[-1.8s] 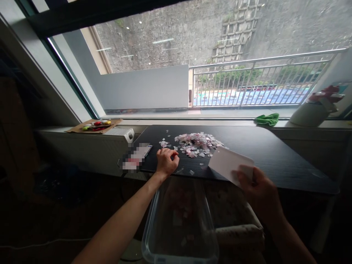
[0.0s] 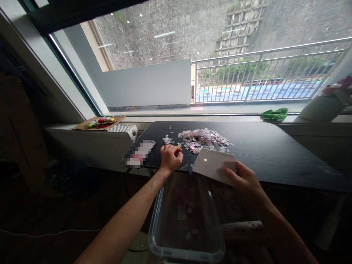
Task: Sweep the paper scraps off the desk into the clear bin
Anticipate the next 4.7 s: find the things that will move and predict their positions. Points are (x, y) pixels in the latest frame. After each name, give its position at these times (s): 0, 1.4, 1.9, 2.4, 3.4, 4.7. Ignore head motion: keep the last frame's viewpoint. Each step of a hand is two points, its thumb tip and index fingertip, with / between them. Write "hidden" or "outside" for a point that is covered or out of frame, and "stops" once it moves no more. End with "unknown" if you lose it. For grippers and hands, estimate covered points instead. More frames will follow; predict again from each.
white plastic scraper: (215, 166) (235, 152) (247, 147) (240, 148) (238, 149) (231, 148)
left hand: (179, 153)/(182, 154) (179, 153)/(182, 154) (179, 152)/(181, 153) (179, 152)/(181, 153) (179, 152)/(181, 154) (201, 159)/(206, 159)
right hand: (224, 166)/(222, 165) (242, 154)/(242, 151) (253, 149)/(258, 145) (248, 151)/(251, 146) (245, 152)/(248, 148) (240, 150)/(241, 147)

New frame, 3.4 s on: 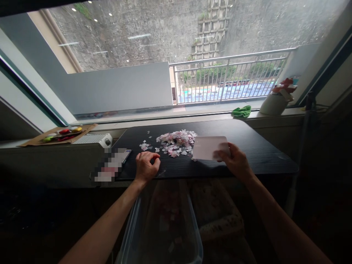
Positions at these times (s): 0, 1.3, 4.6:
pile of paper scraps: (176, 143) (178, 136) (182, 139)
left hand: (157, 159)/(159, 160) (177, 164)/(183, 162) (188, 186)/(195, 171)

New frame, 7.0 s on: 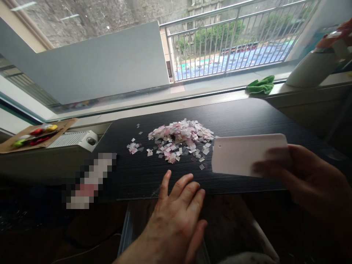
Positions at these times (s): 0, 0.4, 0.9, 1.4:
white plastic scraper: (250, 155) (239, 146) (227, 144) (234, 157)
left hand: (206, 218)/(207, 194) (187, 196)/(192, 179) (186, 196)/(192, 179) (184, 198)/(190, 181)
right hand: (260, 159)/(262, 154) (248, 151)/(251, 146) (237, 148)/(239, 144) (242, 165)/(251, 159)

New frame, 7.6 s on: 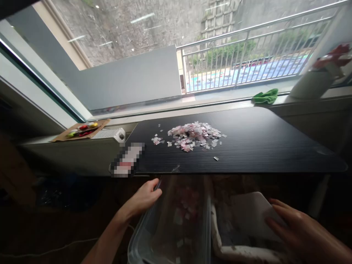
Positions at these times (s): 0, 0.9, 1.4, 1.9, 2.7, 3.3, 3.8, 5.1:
white plastic scraper: (254, 215) (262, 202) (231, 140) (234, 145) (235, 150) (233, 135) (228, 132) (214, 145)
clear plastic bin: (176, 221) (176, 213) stops
left hand: (159, 191)/(162, 193) (156, 185)/(155, 185) (184, 173)/(185, 170) (181, 172)/(184, 170) (181, 172)/(184, 170) (189, 164)/(192, 159) (200, 155)/(203, 151) (178, 170)/(182, 165)
right hand: (261, 214)/(258, 218) (281, 199)/(270, 197) (239, 140)/(239, 137) (243, 143)/(242, 140) (243, 149)/(243, 144) (240, 138)/(241, 133) (235, 136)/(236, 132) (219, 148)/(219, 143)

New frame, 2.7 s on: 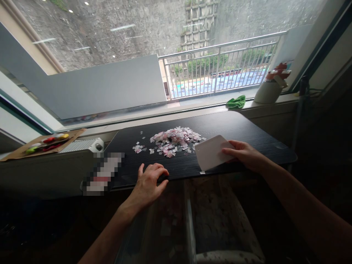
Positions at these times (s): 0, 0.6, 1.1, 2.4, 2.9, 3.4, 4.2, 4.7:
white plastic scraper: (213, 153) (210, 139) (206, 136) (194, 149) (187, 158) (188, 156) (193, 153) (191, 145)
pile of paper scraps: (175, 139) (175, 139) (171, 138) (170, 140) (170, 140) (170, 140) (170, 140) (164, 142)
left hand: (164, 180)/(167, 177) (171, 171)/(175, 166) (182, 161)/(185, 156) (161, 178)/(165, 172) (160, 183)/(163, 176) (160, 184)/(163, 176) (165, 180)/(168, 182) (165, 189)/(171, 188)
right hand: (220, 151)/(219, 146) (216, 140)/(217, 136) (212, 139)/(212, 136) (198, 152)/(199, 147) (194, 157)/(193, 154) (193, 157)/(192, 154) (197, 155)/(198, 151) (194, 149)/(197, 144)

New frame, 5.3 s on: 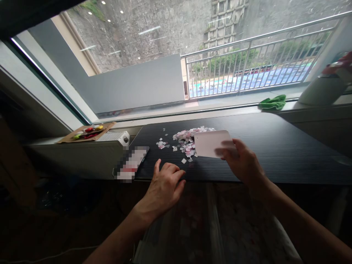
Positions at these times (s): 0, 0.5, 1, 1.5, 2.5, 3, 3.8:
white plastic scraper: (213, 144) (209, 146) (213, 150) (206, 156) (209, 163) (203, 150) (245, 138)
left hand: (182, 180)/(186, 176) (181, 178)/(184, 173) (184, 176)/(187, 170) (183, 182)/(186, 174) (183, 185)/(185, 180) (176, 184)/(179, 178) (182, 181)/(185, 174)
right hand: (220, 150)/(220, 144) (218, 152)/(216, 147) (224, 154)/(224, 148) (216, 157)/(215, 152) (219, 165)/(217, 161) (213, 155)/(211, 150) (251, 143)/(253, 140)

